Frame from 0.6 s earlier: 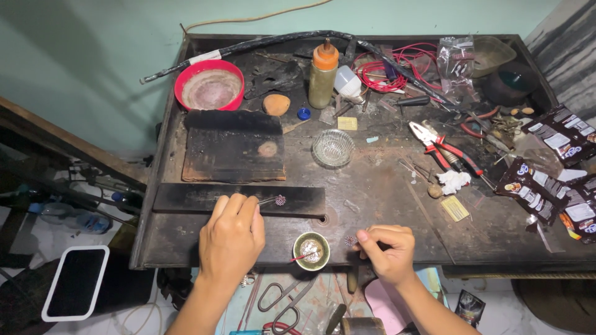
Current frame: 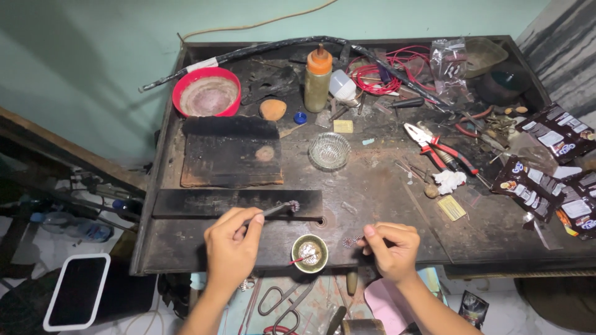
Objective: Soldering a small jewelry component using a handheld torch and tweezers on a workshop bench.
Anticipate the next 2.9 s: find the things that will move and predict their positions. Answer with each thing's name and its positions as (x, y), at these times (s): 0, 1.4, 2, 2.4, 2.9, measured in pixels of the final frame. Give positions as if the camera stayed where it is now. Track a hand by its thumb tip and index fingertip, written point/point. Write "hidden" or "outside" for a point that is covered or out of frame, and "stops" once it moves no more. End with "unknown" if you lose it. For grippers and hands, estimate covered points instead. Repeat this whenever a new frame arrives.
small round beaded jewelry piece: (294, 206) (298, 268) (292, 270) (287, 267) (294, 271)
metal tweezers: (270, 212) (296, 255) (293, 257) (290, 255) (294, 257)
left hand: (259, 217)/(264, 213) (293, 255)/(300, 256) stops
right hand: (367, 225)/(360, 247) (381, 220)/(368, 241) stops

